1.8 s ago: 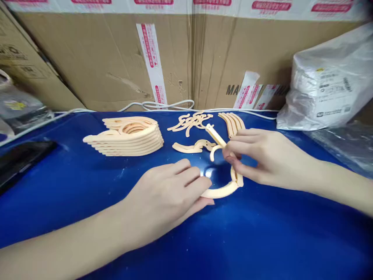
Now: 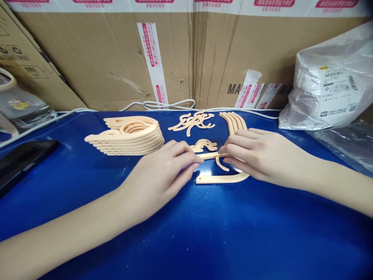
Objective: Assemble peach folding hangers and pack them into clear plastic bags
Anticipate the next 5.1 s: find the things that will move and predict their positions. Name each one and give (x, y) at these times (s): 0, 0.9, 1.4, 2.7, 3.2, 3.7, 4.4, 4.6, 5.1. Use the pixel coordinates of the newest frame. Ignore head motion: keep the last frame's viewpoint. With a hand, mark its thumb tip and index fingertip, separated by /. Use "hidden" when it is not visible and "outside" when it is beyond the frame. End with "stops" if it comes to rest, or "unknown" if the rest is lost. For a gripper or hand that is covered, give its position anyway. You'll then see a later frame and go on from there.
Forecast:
peach folding hanger body: (225, 168) (237, 158) (242, 144) (234, 151) (234, 156) (233, 157) (231, 159) stops
small peach hanger extension arm: (204, 145) (208, 142) (202, 141) (194, 169) (195, 179) (194, 180) (195, 182) (195, 183) (194, 186)
left hand: (197, 164)/(202, 166) (206, 138)/(206, 143) (196, 141)/(181, 154) (193, 172)/(193, 178) (209, 188)/(189, 187) (205, 186)/(186, 185) (198, 183)/(184, 185) (198, 181)/(184, 187) (196, 183)/(182, 190)
right hand: (225, 160)/(224, 157) (230, 178)/(228, 185) (227, 164)/(229, 162) (221, 176)/(213, 168) (219, 183)/(213, 175) (220, 186)/(214, 178) (221, 184)/(211, 178) stops

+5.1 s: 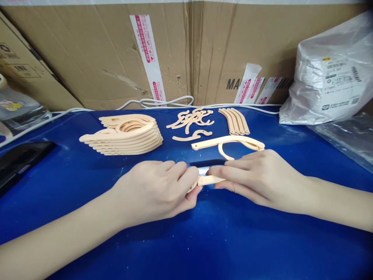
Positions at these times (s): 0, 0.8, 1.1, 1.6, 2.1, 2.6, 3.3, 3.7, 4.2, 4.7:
peach folding hanger body: (230, 156) (224, 155) (231, 162) (236, 163) (232, 157) (231, 155) (234, 164) (235, 167) stops
small peach hanger extension arm: (193, 185) hidden hidden (147, 168) (195, 151) (191, 150) (204, 163) (210, 168) (214, 173) (224, 185)
left hand: (195, 181)/(181, 189) (201, 185)/(185, 189) (199, 194)/(184, 195) (188, 197)/(192, 196) (188, 168)/(196, 170) (179, 163)/(190, 166) (197, 190)/(198, 181) (204, 194)/(203, 183) (203, 197)/(205, 188) (201, 201)/(209, 197)
right hand: (220, 184)/(209, 177) (234, 155)/(229, 156) (227, 148)/(219, 151) (233, 142)/(220, 142) (232, 143)/(223, 143) (234, 142)/(225, 143) (231, 146)/(225, 148) (231, 147)/(224, 150) (232, 145)/(226, 147) (231, 148)/(226, 150)

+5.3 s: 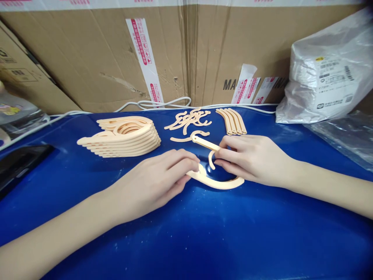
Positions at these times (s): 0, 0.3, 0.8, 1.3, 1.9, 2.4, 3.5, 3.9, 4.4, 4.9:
peach folding hanger body: (220, 169) (216, 171) (209, 179) (192, 183) (184, 174) (184, 172) (195, 169) (193, 162) stops
small peach hanger extension arm: (202, 173) (198, 169) (196, 164) (193, 152) (193, 155) (192, 154) (199, 155) (197, 152) stops
small peach hanger extension arm: (189, 138) (189, 138) (189, 138) (189, 138) (193, 138) (212, 150) (214, 157) (220, 155) (222, 152) (221, 157)
left hand: (187, 175)/(198, 174) (186, 165)/(179, 169) (192, 173)/(177, 175) (185, 168)/(188, 161) (183, 158)/(189, 154) (181, 154)/(187, 155) (199, 182)/(196, 181) (197, 171)/(194, 174) stops
right hand: (218, 161)/(219, 159) (217, 169)/(215, 166) (215, 188)/(210, 172) (211, 200)/(200, 179) (215, 152)/(204, 138) (231, 154)/(222, 160) (221, 170)/(221, 171) (224, 154)/(224, 159) (221, 157)/(219, 160) (218, 162)/(229, 173)

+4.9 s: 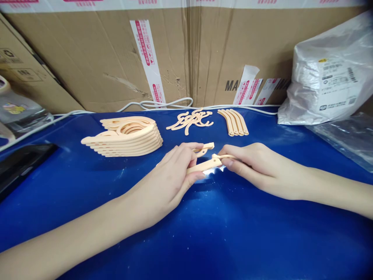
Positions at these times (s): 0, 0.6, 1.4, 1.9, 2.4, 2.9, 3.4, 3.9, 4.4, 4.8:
peach folding hanger body: (197, 162) (201, 161) (203, 163) (203, 165) (204, 167) (204, 169) (205, 169) (205, 170) (186, 181) (176, 197)
small peach hanger extension arm: (201, 152) (201, 153) (205, 157) (205, 159) (206, 163) (206, 164) (207, 165) (207, 165) (199, 153) (192, 147)
small peach hanger extension arm: (225, 157) (228, 158) (228, 163) (226, 166) (225, 170) (230, 173) (231, 174) (231, 176) (231, 200) (208, 194)
left hand: (203, 170)/(195, 174) (201, 169)/(201, 177) (203, 172)/(208, 172) (202, 172)/(205, 172) (202, 175)/(209, 174) (204, 176)/(203, 181) (205, 178)/(201, 184) (204, 178)/(204, 183) (192, 173)/(200, 165) (190, 165)/(194, 149)
right hand: (222, 162)/(232, 173) (217, 170)/(224, 177) (220, 169)/(228, 173) (220, 171)/(230, 170) (220, 172)/(227, 165) (221, 175)/(230, 174) (221, 176)/(230, 174) (221, 176)/(233, 176) (232, 202)/(235, 207) (223, 213)/(214, 214)

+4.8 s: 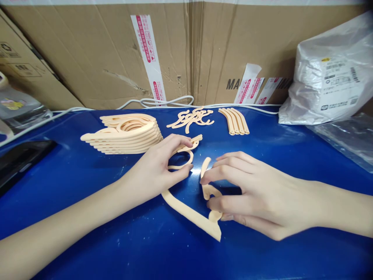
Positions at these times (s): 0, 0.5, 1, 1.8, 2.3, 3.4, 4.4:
peach folding hanger body: (176, 194) (180, 203) (179, 200) (179, 199) (193, 180) (197, 179) (207, 165)
small peach hanger extension arm: (192, 145) hidden hidden hidden (191, 154) (190, 161) (191, 155)
small peach hanger extension arm: (209, 192) (218, 207) (212, 203) (205, 211) (207, 188) (210, 169) (191, 170)
left hand: (190, 162)/(195, 146) (198, 166)/(195, 157) (194, 160)/(192, 153) (193, 163)/(192, 159) (202, 175)/(203, 155) (182, 164)/(203, 157) (198, 182)/(200, 147)
right hand: (224, 211)/(215, 213) (237, 260)/(236, 243) (236, 251)/(234, 240) (236, 235)/(221, 234) (222, 190)/(217, 191) (221, 171)/(222, 171) (218, 155)/(224, 158)

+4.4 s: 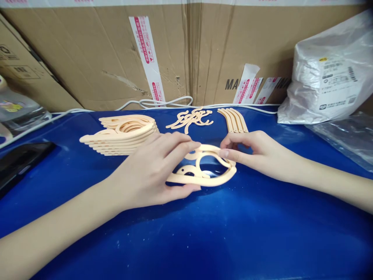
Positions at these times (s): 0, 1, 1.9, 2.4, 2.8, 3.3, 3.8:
peach folding hanger body: (206, 166) (206, 161) (182, 144) (142, 127) (125, 119) stops
small peach hanger extension arm: (191, 156) (190, 150) (160, 139) hidden hidden hidden hidden
small peach hanger extension arm: (190, 171) (187, 168) (162, 151) (129, 132) (115, 124) stops
left hand: (197, 183)/(199, 148) (198, 182)/(200, 139) (181, 165)/(190, 126) unknown
right hand: (217, 156)/(224, 159) (219, 156)/(226, 166) (226, 150)/(228, 163) (237, 161)/(231, 162) (234, 163)/(228, 160) stops

